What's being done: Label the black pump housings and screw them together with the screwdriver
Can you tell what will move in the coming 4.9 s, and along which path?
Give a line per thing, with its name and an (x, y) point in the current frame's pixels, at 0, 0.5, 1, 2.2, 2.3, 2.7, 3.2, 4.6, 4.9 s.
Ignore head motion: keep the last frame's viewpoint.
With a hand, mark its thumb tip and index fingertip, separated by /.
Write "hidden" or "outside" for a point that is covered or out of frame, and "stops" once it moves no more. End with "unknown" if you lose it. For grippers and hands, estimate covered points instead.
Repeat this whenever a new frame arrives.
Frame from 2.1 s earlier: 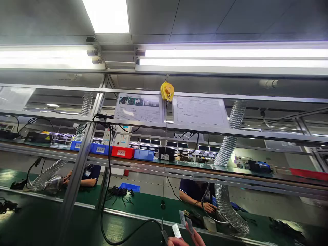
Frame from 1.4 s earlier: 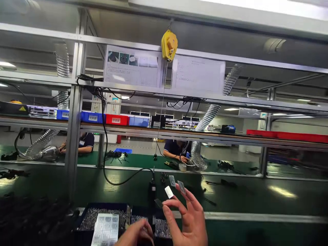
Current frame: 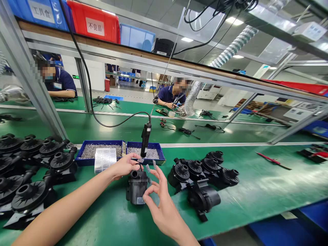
black pump housing: (137, 188) (137, 188) (137, 187) (121, 219) (119, 223) stops
black pump housing: (204, 198) (204, 198) (204, 198) (200, 205) (199, 217) (152, 212) (152, 218) (146, 194) (141, 194)
small silver label: hidden hidden hidden hidden hidden hidden hidden (166, 200) (150, 208)
small silver label: (148, 167) (148, 166) (149, 167) hidden hidden hidden hidden (183, 174) (167, 170)
small silver label: (154, 163) (155, 163) hidden hidden hidden hidden hidden (196, 181) (176, 176)
small silver label: (140, 161) (141, 160) (141, 160) hidden hidden (159, 181) hidden hidden (150, 161)
right hand: (147, 193)/(155, 168) (148, 190)/(156, 167) (148, 196)/(152, 177) (209, 192)/(241, 194) (208, 203)/(242, 206) (173, 210)/(197, 213) (149, 228)/(178, 229) (179, 198)/(196, 183) (159, 200)/(177, 179)

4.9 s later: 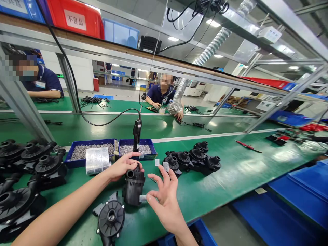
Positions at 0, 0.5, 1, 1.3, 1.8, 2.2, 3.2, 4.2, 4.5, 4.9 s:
black pump housing: (134, 187) (134, 184) (134, 185) (134, 185) (134, 185) (134, 186) (136, 196) (132, 203) stops
black pump housing: (171, 164) (171, 164) (171, 164) (171, 164) (171, 164) (171, 164) (171, 164) (181, 185) (178, 191) (158, 205)
small silver label: (143, 198) (138, 198) (137, 197) (136, 197) (135, 197) (135, 197) (139, 212) hidden hidden hidden
small silver label: (157, 162) (155, 163) (156, 165) (157, 165) (159, 163) (159, 162) (161, 169) hidden hidden (183, 163)
left hand: (140, 164)/(140, 155) (139, 163)/(139, 156) (139, 163)/(139, 156) (139, 164)/(139, 157) (140, 163)/(139, 158) (140, 163)/(140, 158) (142, 176)/(143, 165) (153, 171)/(158, 156) (150, 181)/(156, 164) (150, 203)/(161, 167)
right hand: (151, 190)/(167, 169) (145, 190)/(160, 170) (145, 191)/(161, 172) (145, 194)/(160, 177) (143, 193)/(160, 174) (144, 194)/(157, 177) (147, 203)/(168, 178) (174, 185)/(202, 176) (173, 193)/(192, 184) (159, 197)/(182, 178)

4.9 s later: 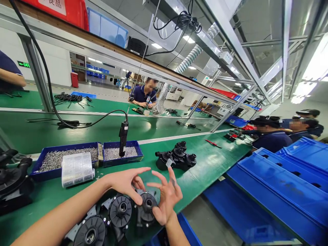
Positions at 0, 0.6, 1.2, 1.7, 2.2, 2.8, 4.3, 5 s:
black pump housing: (147, 207) (141, 195) (132, 184) (133, 185) (133, 185) (140, 192) hidden hidden
black pump housing: (164, 161) (164, 161) (164, 161) (164, 161) (164, 161) (164, 161) (157, 173) (157, 172)
small silver label: (169, 163) (166, 176) (143, 195) (137, 196) (136, 195) hidden hidden hidden
small silver label: hidden (181, 177) (153, 168) (148, 166) (148, 167) hidden (165, 180) (160, 183)
left hand: (139, 207)/(148, 168) (147, 206)/(151, 164) (138, 163)/(136, 155) (138, 164)/(137, 154) (139, 164)/(136, 155) (148, 187)/(146, 157) (155, 173)/(150, 153) (156, 173)/(150, 153)
right hand: (147, 199)/(168, 178) (173, 184)/(180, 179) (147, 187)/(153, 170) (140, 189)/(147, 168) (139, 191)/(148, 170) (140, 209)/(152, 171) (169, 174)/(170, 183) (163, 179)/(163, 186)

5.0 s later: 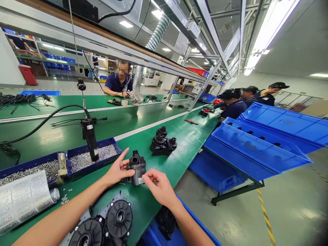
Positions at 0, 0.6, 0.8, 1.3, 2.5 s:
black pump housing: (137, 169) (137, 170) (140, 170) (154, 181) outside
left hand: (134, 172)/(128, 149) (134, 172)/(129, 149) (137, 177)/(130, 150) (137, 180)/(137, 157) (134, 174)/(140, 162)
right hand: (143, 176)/(144, 183) (147, 174)/(151, 162) (135, 184)/(145, 158) (164, 173)/(157, 165) (180, 242)/(182, 238)

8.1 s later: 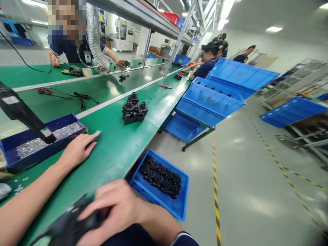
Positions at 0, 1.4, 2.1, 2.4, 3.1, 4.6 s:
black pump housing: (129, 113) (129, 113) (129, 113) (130, 114) (116, 149) (110, 148)
small silver label: (97, 133) (100, 131) (106, 144) (107, 137) (112, 118) (107, 160)
left hand: (96, 142)/(98, 133) (99, 141)/(101, 133) (105, 148)/(107, 146) (102, 144)/(101, 131) (107, 159)/(104, 154) (108, 157)/(98, 140)

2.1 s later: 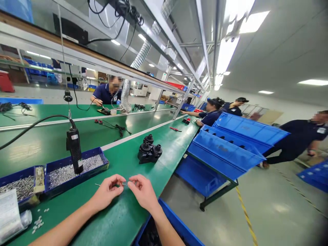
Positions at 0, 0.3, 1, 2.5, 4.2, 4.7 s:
black pump housing: (145, 152) (146, 153) (131, 190) (126, 188) hidden hidden
small silver label: (125, 183) (128, 175) (136, 158) (126, 202) hidden hidden
left hand: (125, 188)/(125, 185) (122, 182)/(121, 167) (125, 202)/(131, 196) (127, 200)/(126, 179) (128, 216)/(131, 211) outside
right hand: (128, 184)/(127, 184) (141, 152)/(143, 150) (139, 172)/(138, 162) (130, 201)/(130, 209) unknown

